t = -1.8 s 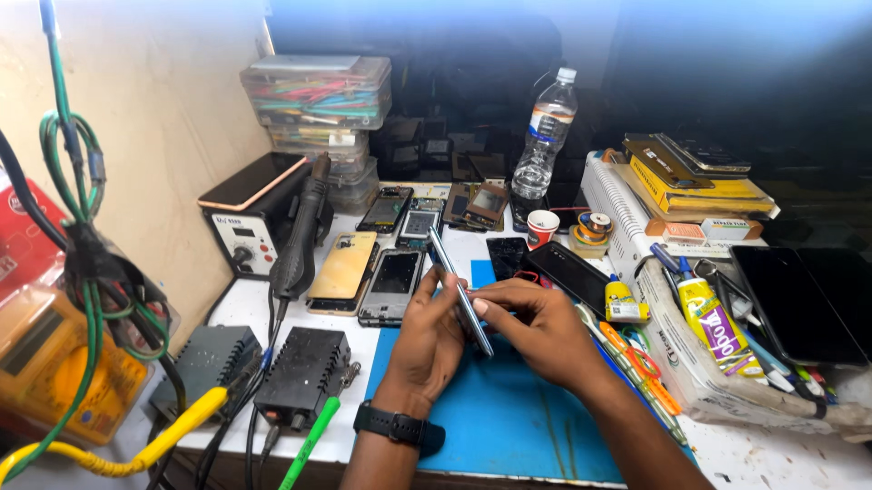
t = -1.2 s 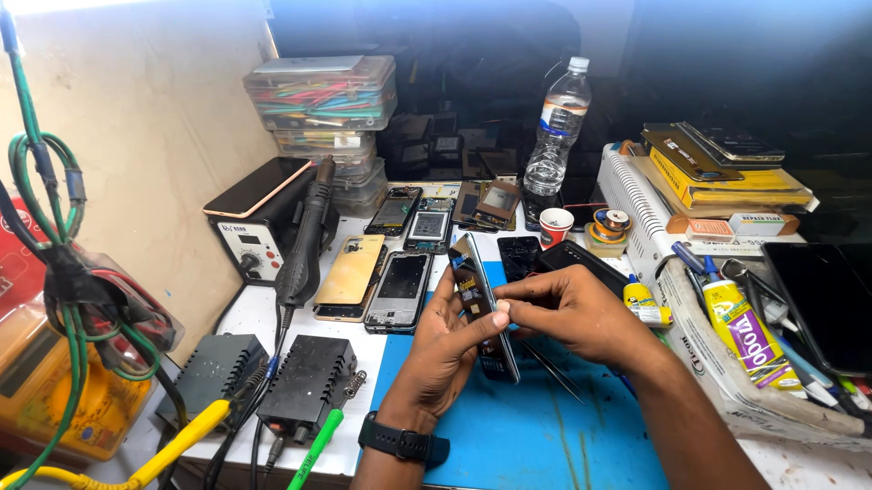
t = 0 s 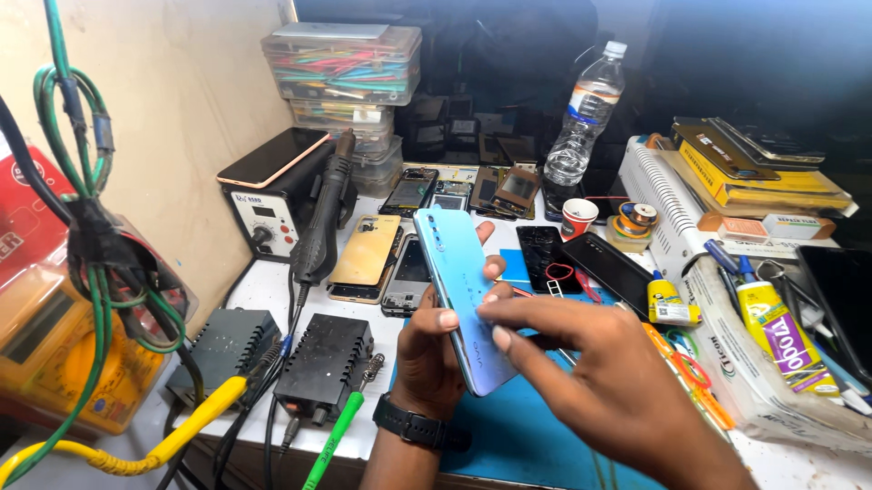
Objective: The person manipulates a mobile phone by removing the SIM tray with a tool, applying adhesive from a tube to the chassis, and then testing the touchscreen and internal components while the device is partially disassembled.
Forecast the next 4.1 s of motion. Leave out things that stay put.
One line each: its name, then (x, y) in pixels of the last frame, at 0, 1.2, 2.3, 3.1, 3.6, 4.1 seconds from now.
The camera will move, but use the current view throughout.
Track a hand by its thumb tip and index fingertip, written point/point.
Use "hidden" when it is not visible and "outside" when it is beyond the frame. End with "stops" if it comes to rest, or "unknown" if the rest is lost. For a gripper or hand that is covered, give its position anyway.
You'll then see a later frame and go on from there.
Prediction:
light blue smartphone with printed screen film: (466, 297) (522, 232) (495, 224) (513, 232) (528, 248) (524, 248)
small yellow glue tube: (669, 302) (669, 302) (669, 302) (628, 213) (552, 233) (552, 233)
small blue glue cap: (657, 275) (657, 275) (657, 275) (652, 188) (613, 211) (580, 230)
left hand: (452, 317)/(488, 229) (525, 220)/(525, 205) (502, 221)/(496, 208) (520, 238)/(517, 209) (530, 262)/(544, 222) (530, 260)/(538, 232)
right hand: (504, 348)/(488, 312) (762, 321)/(750, 302) (793, 261)/(809, 258) (611, 255)/(635, 242) (560, 237)/(560, 222) (590, 222)/(587, 239)

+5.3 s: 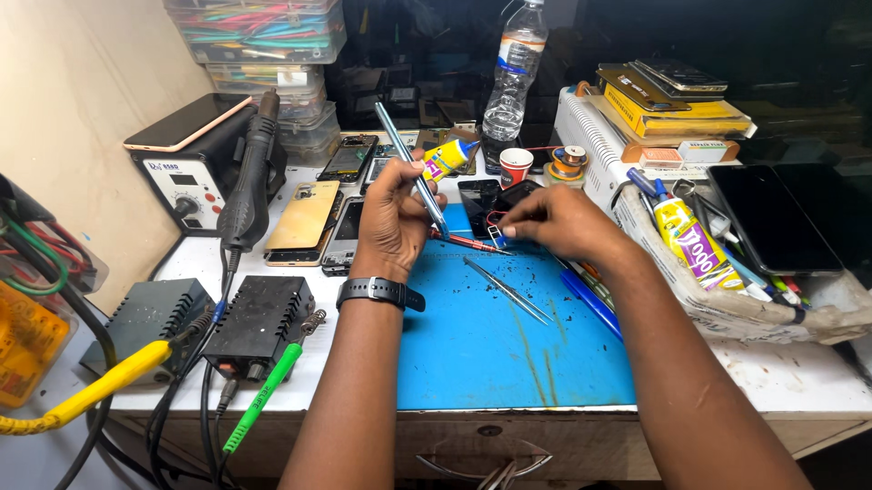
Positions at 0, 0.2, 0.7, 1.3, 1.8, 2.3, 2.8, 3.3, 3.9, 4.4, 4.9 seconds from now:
light blue smartphone with printed screen film: (411, 169) (424, 168) (477, 185) (468, 185) (458, 176) (457, 181) (460, 182) (459, 181) (461, 188) (460, 187) (448, 186)
small yellow glue tube: (447, 159) (460, 155) (520, 147) (560, 128) (521, 149) (515, 159) (517, 160) (517, 161) (513, 164) (512, 165) (503, 176)
left hand: (416, 161)/(423, 148) (423, 166)/(439, 145) (477, 189)/(504, 157) (466, 192)/(489, 148) (468, 178)/(462, 156) (476, 183)/(462, 158) (482, 190)/(463, 159) (483, 191)/(463, 161) (455, 151)/(465, 163) (456, 152)/(465, 165) (444, 149)/(454, 160)
right hand: (507, 232)/(502, 220) (494, 215)/(496, 189) (507, 178)/(513, 139) (557, 136)/(553, 115) (527, 157)/(526, 129) (525, 164)/(519, 142) (530, 165)/(522, 145) (530, 166)/(521, 146) (526, 168)/(518, 149) (525, 167)/(519, 146) (522, 176)/(509, 157)

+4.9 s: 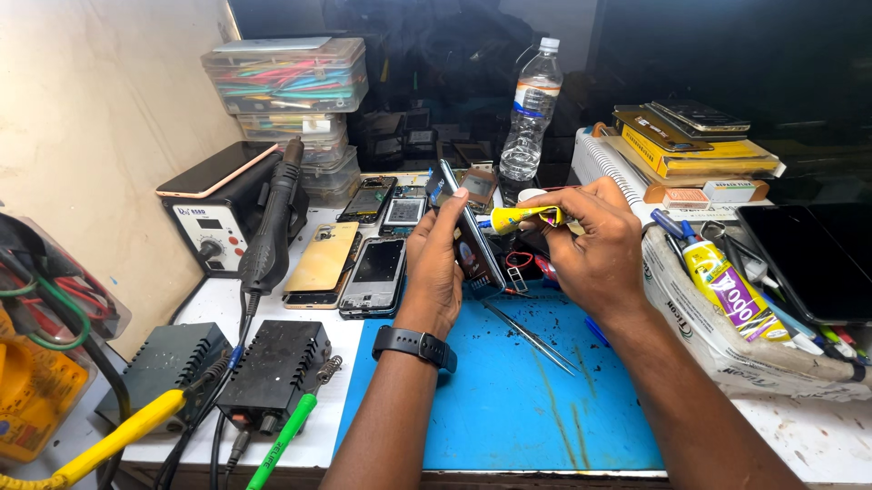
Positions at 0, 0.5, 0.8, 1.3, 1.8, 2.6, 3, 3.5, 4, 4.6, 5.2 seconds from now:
light blue smartphone with printed screen film: (466, 229) (450, 225) (442, 225) (433, 228) (426, 228) (457, 224) (491, 237) (445, 219) (479, 231) (487, 239) (486, 237)
small yellow glue tube: (522, 219) (516, 225) (515, 229) (513, 232) (513, 232) (570, 204) (525, 212) (465, 191) (518, 204) (529, 212) (526, 214)
left hand: (461, 193)/(471, 202) (439, 191)/(446, 201) (429, 188)/(437, 200) (415, 191)/(425, 201) (405, 193)/(414, 204) (463, 192)/(476, 194) (503, 216)/(514, 222) (446, 190)/(457, 200) (485, 208)/(507, 202) (503, 220)/(518, 210) (503, 220)/(518, 209)
right hand: (542, 219)/(527, 201) (533, 226)/(521, 208) (535, 229)/(519, 210) (536, 229)/(515, 215) (542, 230)/(517, 217) (560, 196)/(553, 207) (534, 227)/(528, 231) (540, 246)/(552, 247) (601, 170)/(577, 195) stops

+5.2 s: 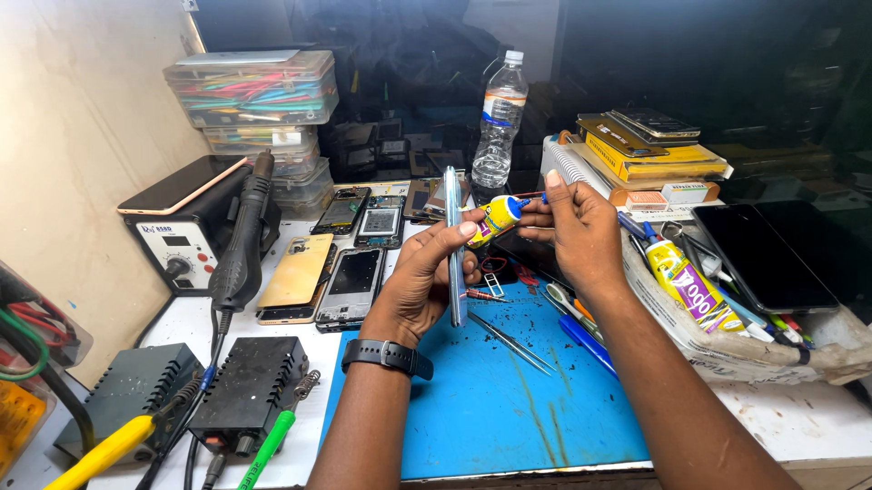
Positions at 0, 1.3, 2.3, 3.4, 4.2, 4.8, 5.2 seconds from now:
light blue smartphone with printed screen film: (455, 245) (456, 251) (418, 233) (449, 222) (444, 235) (403, 244) (445, 222)
small yellow glue tube: (492, 220) (493, 234) (478, 254) stops
small blue glue cap: (544, 199) (517, 231) (503, 256) stops
SIM tray: (493, 284) (493, 284) hidden hidden hidden (488, 276) (528, 200)
left hand: (470, 227)/(485, 216) (476, 242)/(478, 227) (421, 201)/(409, 202) (387, 197)/(445, 220) (443, 219)/(440, 213) (389, 221)/(399, 220) (454, 245)/(420, 200)
right hand: (556, 177)/(541, 206) (520, 210)/(528, 260) (452, 266)/(455, 229) (475, 231)/(462, 231) (473, 237)/(468, 243) (494, 284)/(505, 281) (531, 205)/(528, 196)

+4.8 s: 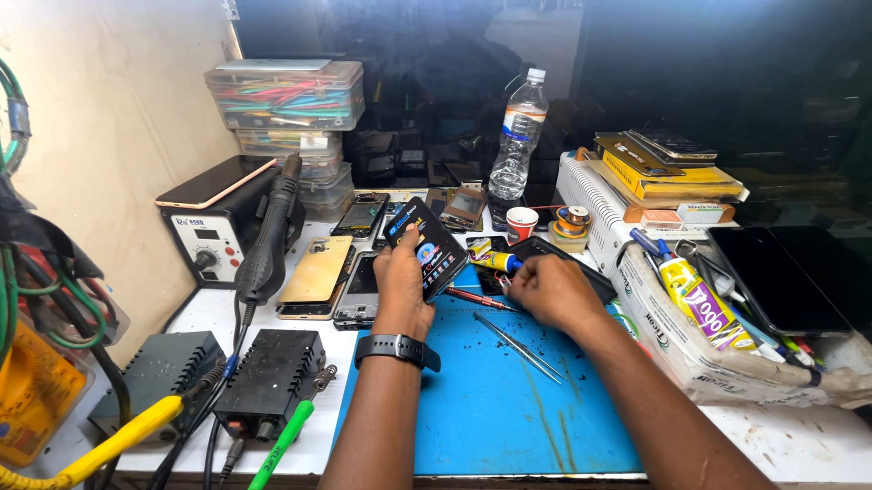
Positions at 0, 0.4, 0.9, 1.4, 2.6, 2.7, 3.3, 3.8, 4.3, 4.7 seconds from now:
light blue smartphone with printed screen film: (425, 248) (468, 229) (456, 223) (452, 227) (448, 229) (447, 229) (459, 224) (506, 260) (427, 228) (471, 252)
SIM tray: (505, 283) (549, 212) (550, 207) (546, 211) (506, 218) (504, 220) hidden hidden hidden hidden
red rubber band: (509, 274) (509, 274) (509, 274) (509, 274) (509, 274) (509, 274) (509, 274) (509, 274) (509, 274) (526, 244)
left hand: (413, 225)/(422, 225) (475, 251)/(444, 206) (440, 217)/(423, 205) (433, 214)/(421, 204) (428, 215)/(418, 205) (425, 215)/(415, 205) (436, 217)/(426, 205) (527, 271)/(521, 257) (443, 215)/(434, 204) (484, 244)/(491, 238)
right hand: (510, 292)/(521, 290) (551, 217)/(548, 209) (555, 212)/(562, 192) (558, 207)/(562, 197) (497, 259)/(512, 213) (496, 267)/(510, 215) (513, 245)/(520, 205) (544, 209)/(549, 184) (542, 293)/(545, 287) (533, 240)/(532, 255)

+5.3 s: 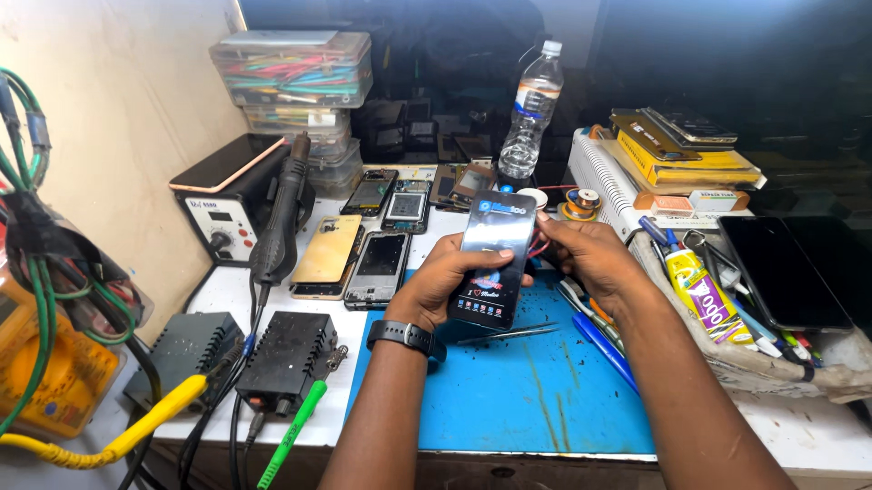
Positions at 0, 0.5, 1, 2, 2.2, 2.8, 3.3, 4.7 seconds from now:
light blue smartphone with printed screen film: (492, 259) (495, 261) (470, 229) (510, 251) (490, 233) (540, 347) (506, 296) (476, 226)
red rubber band: (538, 246) (559, 225) (551, 227) (551, 224) (536, 233) (633, 243) (544, 283) (489, 223)
left hand: (505, 256)/(519, 240) (511, 259)/(517, 252) (473, 219)/(486, 207) (528, 245)/(534, 235) (495, 218)/(510, 209) (553, 343)/(571, 313) (532, 300)/(532, 280) (447, 184)/(475, 203)
right hand: (544, 219)/(544, 244) (581, 194)/(576, 215) (553, 210)/(540, 229) (552, 213)/(536, 231) (560, 210)/(546, 228) (667, 316)/(577, 180) (517, 385)/(504, 292) (498, 276)/(505, 254)

